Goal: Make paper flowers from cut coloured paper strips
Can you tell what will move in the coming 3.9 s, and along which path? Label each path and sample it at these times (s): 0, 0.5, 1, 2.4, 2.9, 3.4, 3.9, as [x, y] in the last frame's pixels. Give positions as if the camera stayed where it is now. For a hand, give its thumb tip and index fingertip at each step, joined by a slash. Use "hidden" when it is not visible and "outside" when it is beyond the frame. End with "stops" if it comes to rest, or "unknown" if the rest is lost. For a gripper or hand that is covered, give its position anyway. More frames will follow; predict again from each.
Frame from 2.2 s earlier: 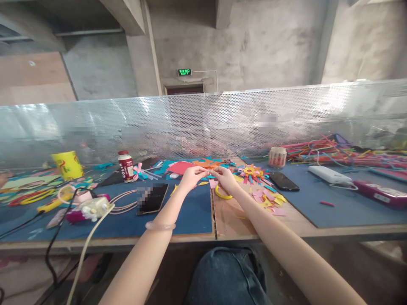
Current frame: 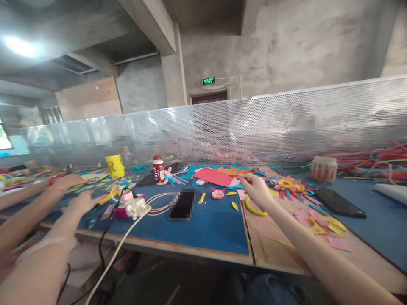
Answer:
yellow hot glue gun: hidden hidden hidden [255, 226] [258, 237] [260, 240] [261, 240]
pink paper flower with yellow centre: [218, 194] [218, 194] hidden [226, 199] [227, 203] stops
right hand: [241, 179]/[237, 181] [250, 178]/[246, 184] [218, 167]/[208, 170] [260, 222]/[244, 209] [257, 226]/[247, 217] [257, 228]/[250, 221] [258, 228]/[253, 224]

